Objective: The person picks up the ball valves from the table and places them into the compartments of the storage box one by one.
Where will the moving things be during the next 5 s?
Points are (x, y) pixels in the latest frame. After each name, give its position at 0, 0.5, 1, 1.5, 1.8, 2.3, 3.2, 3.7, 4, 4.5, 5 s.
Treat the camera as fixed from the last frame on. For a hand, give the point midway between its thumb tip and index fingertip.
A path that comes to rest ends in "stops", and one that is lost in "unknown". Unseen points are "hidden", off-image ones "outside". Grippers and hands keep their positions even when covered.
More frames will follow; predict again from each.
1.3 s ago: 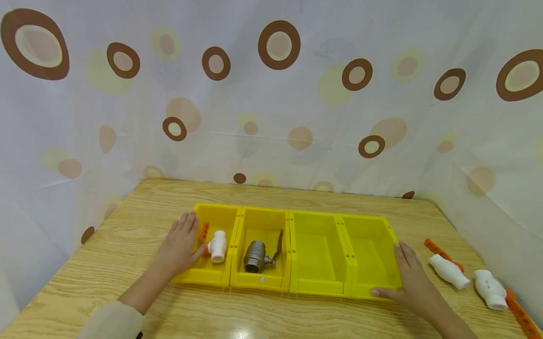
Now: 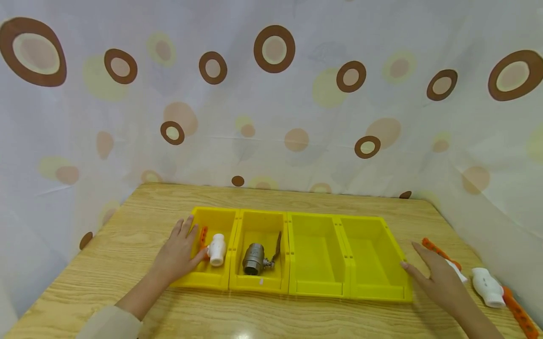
white ball valve with orange handle: (452, 267) (452, 267) (439, 262) (438, 261) (438, 261) (437, 261) (436, 262) (435, 262) (435, 262) (432, 252) (425, 244)
right hand: (406, 250) (420, 250) (427, 250) (428, 251) (430, 251) stops

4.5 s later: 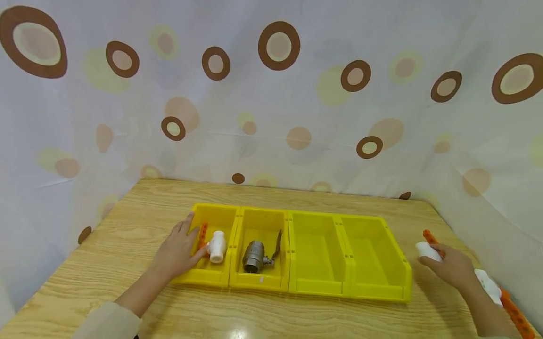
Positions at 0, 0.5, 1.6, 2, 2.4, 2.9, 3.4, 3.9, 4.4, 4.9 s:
white ball valve with orange handle: (433, 253) (427, 246) (400, 239) (381, 241) (362, 242) (341, 246) (327, 244) (319, 244) (312, 248) (309, 252)
right hand: (425, 247) (420, 239) (393, 234) (376, 236) (357, 237) (337, 240) (325, 237) (318, 239) (310, 247) (310, 257)

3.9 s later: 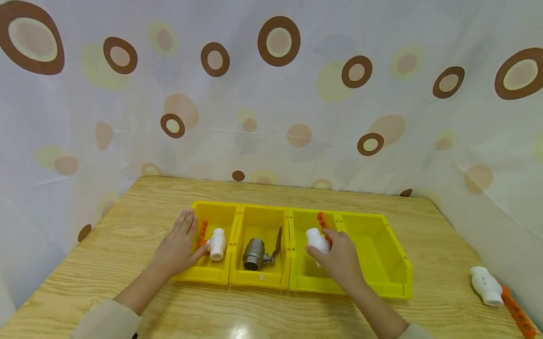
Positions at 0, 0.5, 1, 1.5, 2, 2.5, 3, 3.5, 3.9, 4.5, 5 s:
white ball valve with orange handle: (320, 242) (312, 246) (310, 250) (308, 251) (308, 252) (308, 253) stops
right hand: (318, 237) (311, 245) (310, 255) (311, 255) (310, 256) (312, 255) (314, 244) (323, 237) (341, 233) (374, 233) (413, 234)

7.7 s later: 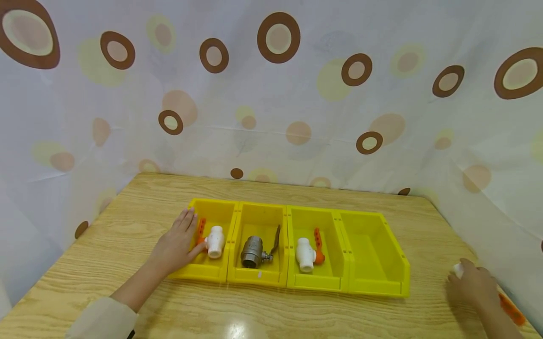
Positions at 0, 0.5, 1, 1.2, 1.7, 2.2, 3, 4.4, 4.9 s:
white ball valve with orange handle: hidden hidden (460, 275) (455, 274) (455, 273) (454, 273) (453, 277) (446, 271) (447, 270)

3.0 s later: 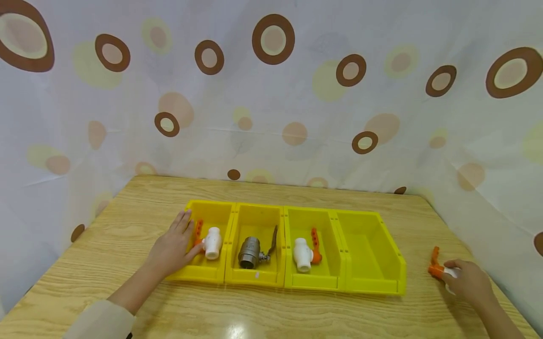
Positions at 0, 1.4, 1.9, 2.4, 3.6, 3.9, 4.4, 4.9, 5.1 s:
white ball valve with orange handle: (448, 274) (441, 269) (442, 267) (444, 265) (430, 247) (425, 243) (404, 238) (386, 238) (383, 240)

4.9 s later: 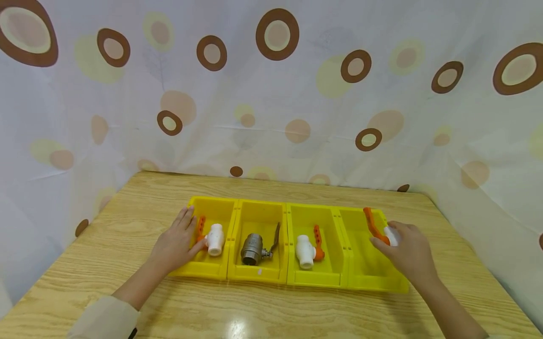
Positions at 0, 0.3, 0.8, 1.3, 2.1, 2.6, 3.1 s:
white ball valve with orange handle: (389, 236) (386, 238) (377, 242) (370, 248) (365, 251) stops
right hand: (382, 230) (378, 231) (370, 235) (362, 243) stops

